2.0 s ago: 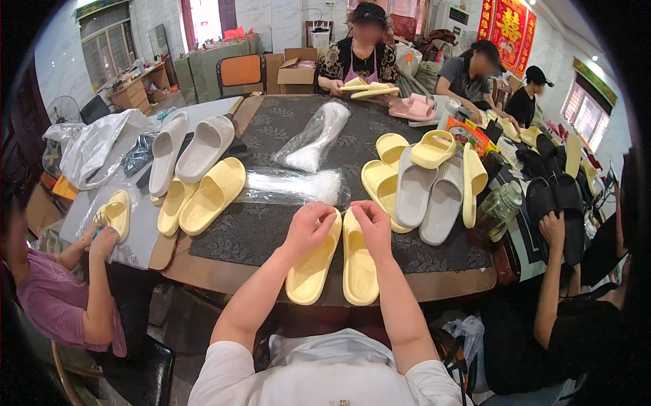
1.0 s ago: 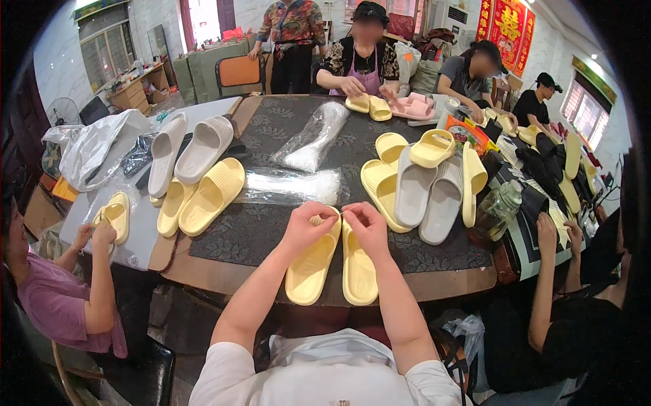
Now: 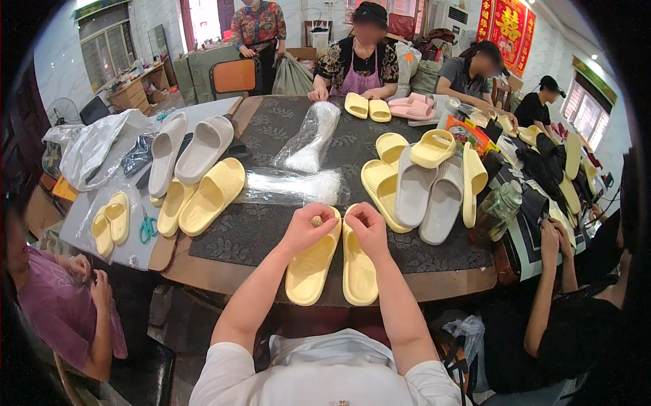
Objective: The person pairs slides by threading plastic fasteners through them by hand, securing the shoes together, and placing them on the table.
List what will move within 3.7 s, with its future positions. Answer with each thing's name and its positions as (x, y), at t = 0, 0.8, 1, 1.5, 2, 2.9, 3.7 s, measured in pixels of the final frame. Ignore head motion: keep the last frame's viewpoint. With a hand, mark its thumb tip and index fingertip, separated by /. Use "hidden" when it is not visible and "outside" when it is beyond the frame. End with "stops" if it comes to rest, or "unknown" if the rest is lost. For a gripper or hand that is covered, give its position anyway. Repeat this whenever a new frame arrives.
yellow slide sandal: (311, 266) (311, 266) (311, 266) (311, 266) (311, 266) (311, 266) (342, 277)
yellow slide sandal: (359, 266) (359, 266) (359, 266) (359, 266) (359, 266) (359, 266) (386, 235)
left hand: (334, 221)/(330, 219) (333, 218)/(330, 222) (334, 217)/(332, 221) (333, 218)/(330, 216) (332, 217)/(329, 217) (326, 207)/(330, 207) (311, 200)/(321, 199)
right hand: (347, 218)/(350, 218) (349, 212)/(349, 215) (349, 212)/(350, 213) (350, 212)/(352, 213) (360, 208)/(360, 210) (342, 257)/(356, 252) (364, 271)/(375, 264)

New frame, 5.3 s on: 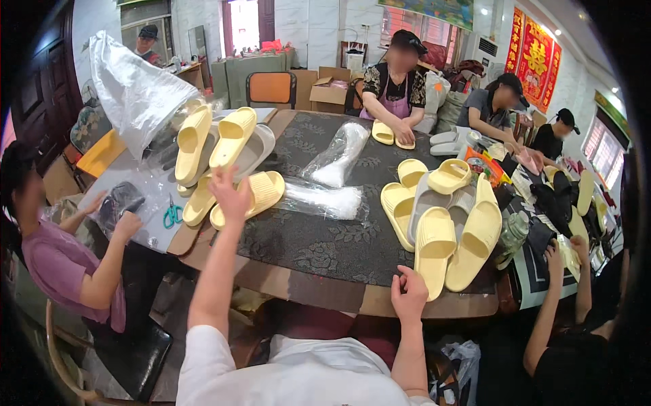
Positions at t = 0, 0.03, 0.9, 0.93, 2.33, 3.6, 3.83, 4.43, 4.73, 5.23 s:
yellow slide sandal: (192, 142) (192, 142) (214, 147) (216, 149) (293, 273) (325, 276) stops
yellow slide sandal with size sticker: (233, 137) (233, 137) (258, 144) (258, 146) (337, 243) (361, 260) (356, 258) (361, 258) (363, 259) (348, 256)
thin clear plastic fastener: hidden hidden hidden hidden hidden hidden (354, 216) (359, 212) (386, 207) (391, 246)
left hand: (246, 178)/(237, 167) (237, 174)/(227, 162) (255, 173)/(230, 162) (255, 174)/(232, 163) (301, 261)/(294, 232) (361, 247)/(362, 237) (359, 247)/(359, 238) stops
right hand: (399, 278)/(402, 270) (399, 278)/(401, 270) (398, 279)/(399, 273) (399, 279)/(400, 273) (328, 286)/(331, 271) (367, 216)/(370, 216) (357, 218)/(359, 217) (364, 213)/(366, 214) (415, 195)/(411, 196) (478, 353)/(476, 330)

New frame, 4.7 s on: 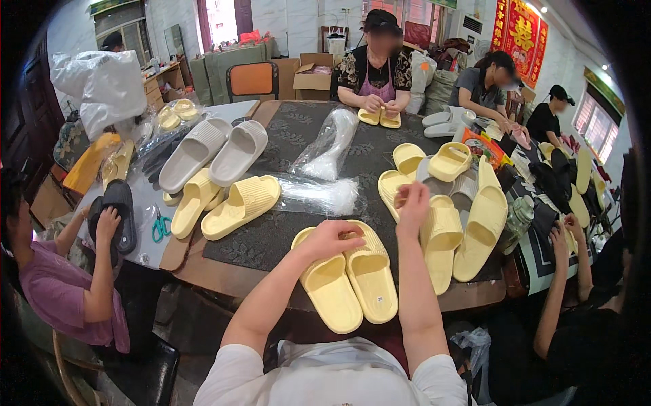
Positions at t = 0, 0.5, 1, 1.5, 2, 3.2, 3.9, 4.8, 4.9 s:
thin clear plastic fastener: (384, 198) (399, 251) (357, 234) (360, 245) (364, 250) (329, 262) (364, 277) (405, 277) (407, 280)
left hand: (361, 242)/(360, 234) (361, 239)/(360, 230) (352, 238)/(359, 225) (354, 243)/(358, 238) (337, 222)/(336, 221) (331, 241)/(325, 241) (332, 242)/(321, 240) (314, 237)/(321, 230) (312, 238)/(320, 232)
right hand: (414, 184)/(410, 185) (498, 362)/(494, 336) (359, 240)/(362, 230) (354, 248)/(367, 226) (388, 283)/(392, 286) (329, 271)/(335, 270) (389, 292)/(389, 287) (420, 293)/(421, 290) (425, 292)/(427, 291)

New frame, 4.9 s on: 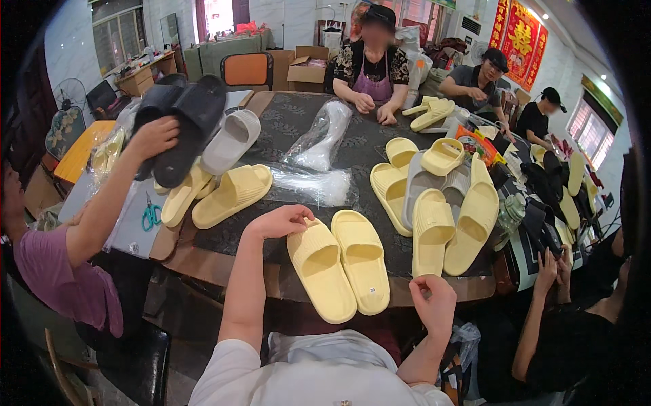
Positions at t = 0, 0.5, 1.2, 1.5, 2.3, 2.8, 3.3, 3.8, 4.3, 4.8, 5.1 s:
thin clear plastic fastener: (399, 272) (400, 272) (346, 248) (359, 234) (358, 245) (349, 220) (344, 206) (347, 209) (354, 206) (353, 200) (349, 203)
left hand: (304, 228)/(312, 222) (301, 203)/(303, 200) (310, 185)/(316, 190) (349, 210)/(342, 211) (355, 226)/(350, 224) (343, 202)/(345, 198) (342, 192)/(348, 194) (345, 197)/(350, 188) (354, 209)/(355, 199) (345, 203)/(345, 197) (345, 201)/(344, 199)
right hand: (417, 284)/(419, 283) (436, 290)/(441, 289) (374, 275)/(375, 278) (364, 254)/(367, 253) (351, 259)/(355, 259) (354, 262)/(363, 254) (345, 210)/(346, 203) (341, 214)/(341, 212) (353, 205)/(352, 205) (359, 203)/(356, 200) (355, 206)/(352, 205)

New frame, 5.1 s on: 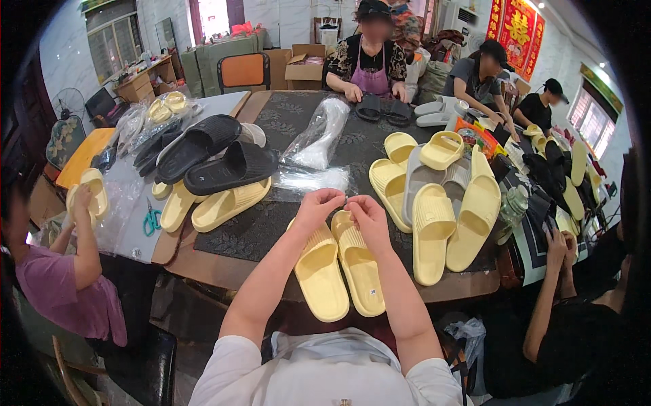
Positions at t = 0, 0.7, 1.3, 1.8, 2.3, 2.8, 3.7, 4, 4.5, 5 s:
left hand: (343, 199)/(343, 197) (341, 196)/(343, 195) (339, 195)/(342, 196) (341, 198)/(343, 199) (343, 201)/(344, 202) (344, 206)/(344, 210) (341, 200)/(340, 200) (344, 204)/(343, 203) (342, 207)/(343, 206) (342, 211)/(343, 212)

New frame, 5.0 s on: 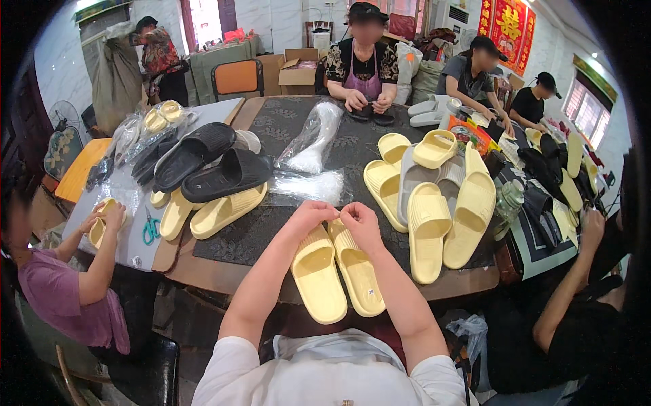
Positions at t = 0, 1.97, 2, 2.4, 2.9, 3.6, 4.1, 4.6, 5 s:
left hand: (337, 213)/(338, 214) (338, 206)/(337, 207) (338, 206)/(338, 206) (335, 203)/(335, 202) (363, 268)/(338, 204) (217, 358)/(122, 268) outside/(117, 345) (269, 325)/(231, 279) (294, 251)/(288, 238)
right hand: (342, 214)/(343, 215) (347, 208)/(346, 207) (348, 207)/(347, 206) (346, 208)/(346, 205) (343, 209)/(343, 207) (344, 206)/(344, 205) (341, 206)/(342, 204) (350, 205)/(355, 196) (334, 275)/(355, 266)

